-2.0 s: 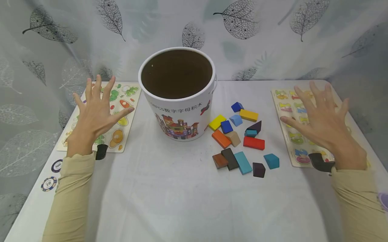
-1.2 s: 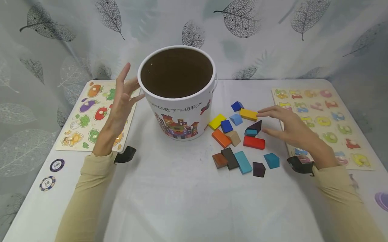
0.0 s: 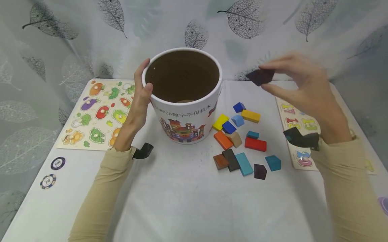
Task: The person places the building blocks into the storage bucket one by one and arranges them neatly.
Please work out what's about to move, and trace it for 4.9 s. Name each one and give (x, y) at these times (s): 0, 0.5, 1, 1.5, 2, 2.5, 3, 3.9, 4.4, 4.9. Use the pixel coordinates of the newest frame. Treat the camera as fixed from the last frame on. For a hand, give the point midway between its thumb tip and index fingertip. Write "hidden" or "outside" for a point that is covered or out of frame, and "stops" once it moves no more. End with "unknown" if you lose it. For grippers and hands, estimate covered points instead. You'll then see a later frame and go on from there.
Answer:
dark purple wedge block: (260, 77) (200, 65) hidden hidden hidden hidden hidden hidden hidden hidden
golden yellow rectangular block: (251, 116) (251, 116) (251, 116) (251, 116) (251, 116) (252, 116) (254, 71) (196, 74) hidden hidden
right hand: (264, 80) (204, 67) (202, 75) (248, 85) (252, 115) (254, 115) (255, 73) (200, 71) (231, 67) (241, 103)

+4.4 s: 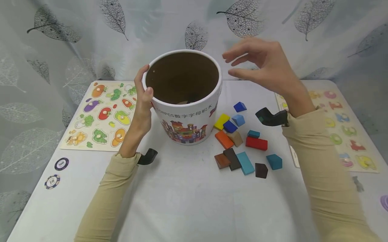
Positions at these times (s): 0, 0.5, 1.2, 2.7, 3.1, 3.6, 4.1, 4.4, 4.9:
small teal block: (253, 134) (253, 134) (253, 134) (253, 134) (253, 134) (253, 134) (254, 132) (256, 110) (206, 71)
right hand: (230, 67) (241, 103) (244, 104) (212, 73) (242, 92) (255, 132) (254, 133) (257, 112) (210, 71)

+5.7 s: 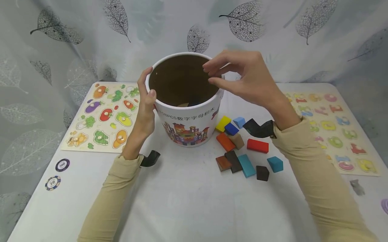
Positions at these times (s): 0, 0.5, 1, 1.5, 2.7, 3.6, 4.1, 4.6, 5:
light blue block: (239, 122) (239, 122) (240, 122) (245, 119) (206, 79) hidden hidden hidden hidden
dark blue wedge block: (232, 129) (232, 129) (232, 129) (232, 129) (232, 129) (232, 129) (232, 128) (240, 119) (246, 85)
right hand: (212, 75) (243, 95) (239, 121) (248, 121) (213, 80) (234, 114) (231, 130) (241, 120) (247, 88)

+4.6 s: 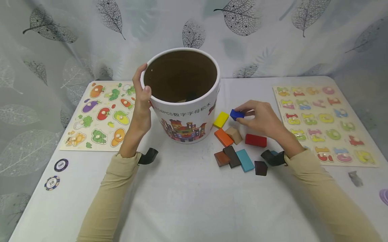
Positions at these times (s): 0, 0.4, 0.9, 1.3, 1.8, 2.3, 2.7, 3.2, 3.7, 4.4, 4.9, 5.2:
dark blue wedge block: (237, 115) (241, 79) (203, 76) hidden hidden hidden hidden hidden hidden hidden hidden hidden
bright yellow rectangular block: (221, 120) (221, 120) (221, 120) (221, 120) (221, 120) (220, 120) (224, 121) (233, 118) (242, 104) (214, 64) hidden hidden
right hand: (239, 115) (242, 83) (207, 80) (214, 77) (231, 100) (223, 118) (229, 120) (236, 118) (244, 104) (220, 64) (213, 71) (227, 77)

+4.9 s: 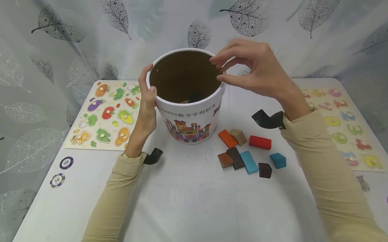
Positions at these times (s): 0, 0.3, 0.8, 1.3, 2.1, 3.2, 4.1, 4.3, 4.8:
red rectangular block: (260, 143) (260, 143) (260, 143) (261, 142) (258, 97) (218, 75) hidden hidden hidden
right hand: (220, 71) (233, 78) (258, 131) (262, 144) (262, 99) (215, 71) (240, 127) (237, 135) (241, 134)

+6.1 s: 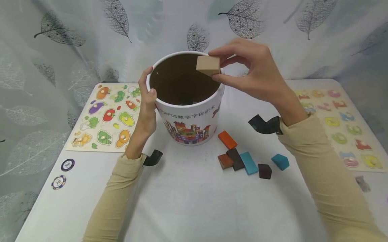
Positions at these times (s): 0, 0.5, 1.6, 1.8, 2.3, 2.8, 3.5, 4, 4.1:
natural wood block: (208, 65) (210, 82) hidden hidden hidden hidden hidden hidden hidden
orange rectangular block: (227, 140) (227, 140) (227, 140) (227, 139) (234, 135) (238, 122) (212, 70) hidden hidden
dark purple pentagonal block: (265, 171) (265, 171) (265, 171) (267, 171) (271, 171) (272, 169) stops
right hand: (217, 68) (214, 72) (227, 138) (226, 139) (236, 135) (241, 123) (216, 71) (216, 72) (219, 73)

